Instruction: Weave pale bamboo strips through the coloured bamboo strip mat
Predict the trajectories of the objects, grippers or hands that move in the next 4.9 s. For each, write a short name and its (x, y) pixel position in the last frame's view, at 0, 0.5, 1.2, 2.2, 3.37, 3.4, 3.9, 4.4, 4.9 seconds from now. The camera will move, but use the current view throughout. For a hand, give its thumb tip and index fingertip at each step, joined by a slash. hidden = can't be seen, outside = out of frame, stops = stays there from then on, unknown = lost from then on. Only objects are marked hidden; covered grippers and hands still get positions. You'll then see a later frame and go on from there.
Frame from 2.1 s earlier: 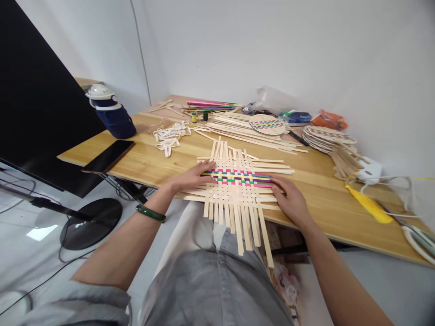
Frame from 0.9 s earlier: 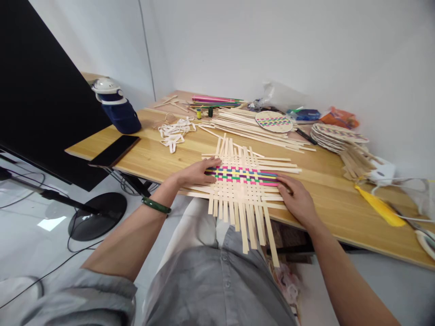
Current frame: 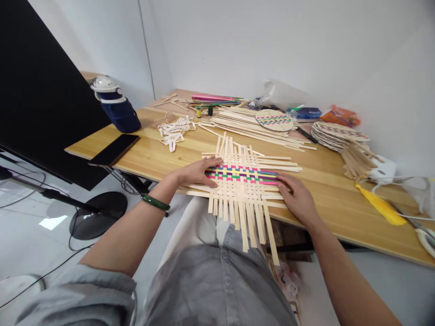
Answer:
woven bamboo mat with coloured stripes and loose ends: (236, 180) (236, 179) (237, 180) (235, 176) (237, 172) (237, 171) (236, 174) (234, 177) (232, 181)
left hand: (218, 188)/(224, 161) (218, 189)/(224, 161) (208, 202)/(220, 191) (216, 193)/(218, 190) (213, 184)/(222, 181) (216, 186)/(225, 180) (236, 227)/(239, 198) (227, 229)/(237, 203) (215, 225)/(236, 206)
right hand: (279, 184)/(274, 178) (279, 184)/(274, 177) (260, 204)/(253, 199) (262, 195)/(257, 193) (260, 193)/(255, 190) (261, 191)/(255, 189) (261, 195)/(259, 182) (268, 164)/(263, 159) (266, 143)/(262, 147)

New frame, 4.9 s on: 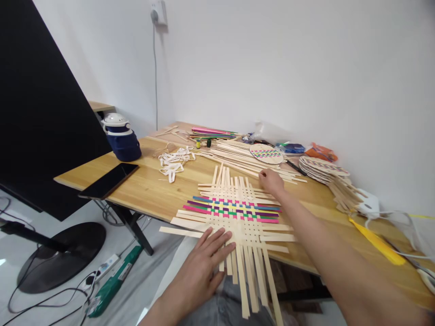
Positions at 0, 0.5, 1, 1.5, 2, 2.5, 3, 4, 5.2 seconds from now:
woven bamboo mat with coloured stripes and loose ends: (233, 216) (234, 221) (232, 221) (230, 229) (232, 228) (231, 229) (233, 233) stops
round woven bamboo disc: (266, 154) (266, 152) (280, 143) (238, 195) (233, 199) (235, 201) (233, 205) stops
left hand: (215, 271)/(239, 246) (224, 265)/(236, 246) (216, 264)/(237, 244) (233, 277)/(235, 240) (211, 230)/(222, 221) (212, 230)/(221, 216) (214, 227)/(220, 219) (220, 236)/(220, 219) (221, 235)/(222, 217)
right hand: (262, 176)/(259, 179) (269, 166)/(270, 163) (275, 149)/(275, 149) (237, 224)/(228, 212) (221, 231)/(220, 222) (222, 235)/(219, 225) (246, 213)/(239, 210) (256, 237)/(246, 225) (254, 244)/(249, 244)

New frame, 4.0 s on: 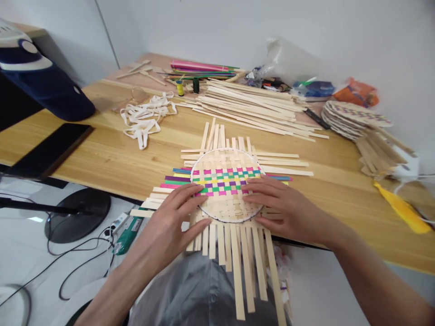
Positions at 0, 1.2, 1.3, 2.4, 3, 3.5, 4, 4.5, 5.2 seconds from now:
woven bamboo mat with coloured stripes and loose ends: (228, 203) (228, 203) (228, 203) (228, 203) (228, 203) (228, 203) (228, 203) (228, 203) (229, 187)
round woven bamboo disc: (228, 185) (229, 186) (230, 186) (233, 183) (227, 184) (229, 185) (228, 186) (235, 181) (294, 101)
left hand: (209, 219)/(209, 198) (210, 218)/(212, 195) (211, 218)/(213, 195) (246, 217)/(241, 183) (252, 218)/(241, 184) (244, 216)/(242, 184) (244, 216)/(242, 184) (248, 220)/(244, 179) (235, 234)/(241, 202)
right hand: (256, 217)/(244, 203) (254, 230)/(247, 225) (254, 230)/(247, 227) (257, 222)/(245, 223) (238, 183)/(230, 165) (269, 160)/(262, 165) (266, 165)/(259, 169) (266, 163)/(266, 161) (299, 117)/(306, 115)

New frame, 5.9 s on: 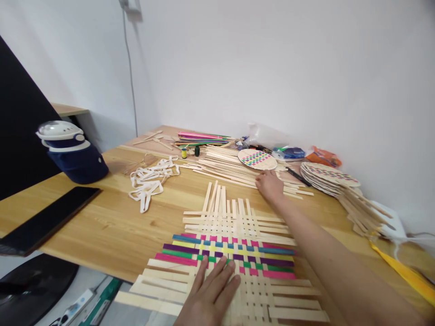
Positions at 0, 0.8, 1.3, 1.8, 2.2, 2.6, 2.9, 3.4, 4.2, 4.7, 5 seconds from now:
woven bamboo mat with coloured stripes and loose ends: (228, 254) (228, 254) (230, 264) (230, 264) (230, 264) (230, 264) (230, 264) (231, 261) (232, 257) (233, 260) (238, 269)
long pale bamboo strip: hidden (264, 185) (278, 211) (236, 277) outside outside outside outside outside outside outside
left hand: outside/(241, 279) outside/(240, 278) (236, 301)/(243, 276) (226, 259)/(231, 263) (236, 320)/(242, 315) outside outside unknown
right hand: (258, 181)/(255, 183) (260, 179)/(257, 181) (269, 206)/(274, 214) (250, 275)/(251, 287) outside outside outside outside outside outside outside

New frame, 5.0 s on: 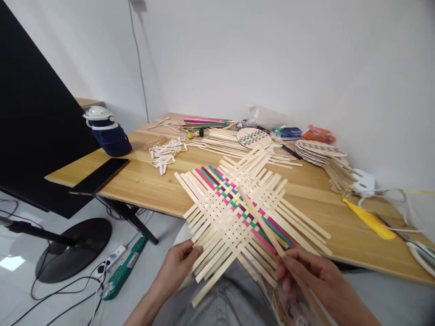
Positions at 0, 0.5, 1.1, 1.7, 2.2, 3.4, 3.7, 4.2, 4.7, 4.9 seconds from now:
woven bamboo mat with coloured stripes and loose ends: (232, 205) (236, 210) (229, 198) (234, 193) (234, 193) (227, 204) (229, 206) (227, 204) (230, 199) (231, 197)
long pale bamboo strip: (281, 252) (305, 248) (299, 250) (278, 250) (275, 257) (314, 184) (291, 177) (287, 176) (290, 180) (291, 180)
right hand: (283, 256)/(280, 273) (306, 250)/(299, 263) (296, 246)/(291, 259) (277, 249)/(275, 268) (271, 251)/(275, 273) (279, 170)/(279, 177) (271, 171)/(269, 178) stops

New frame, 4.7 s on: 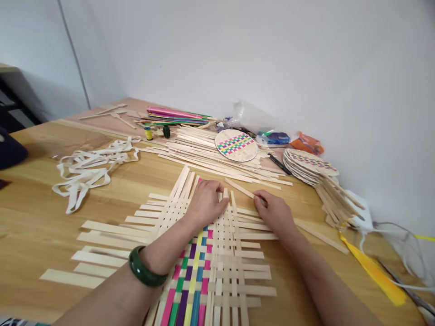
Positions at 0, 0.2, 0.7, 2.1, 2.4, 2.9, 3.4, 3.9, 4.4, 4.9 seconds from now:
left hand: (226, 198)/(224, 195) (223, 195)/(223, 194) (229, 194)/(224, 195) (228, 199)/(224, 198) (228, 199)/(225, 199) (235, 197)/(225, 200) (233, 195)/(224, 199) (231, 196)/(231, 195) (230, 194)/(226, 206) (225, 198)/(232, 202)
right hand: (256, 198)/(252, 198) (256, 200)/(251, 201) (252, 200)/(249, 204) (265, 205)/(267, 213) (258, 209)/(258, 212) (251, 210)/(251, 212) (256, 205)/(251, 206) (257, 206)/(251, 205) (256, 211)/(247, 208) (253, 208)/(247, 206)

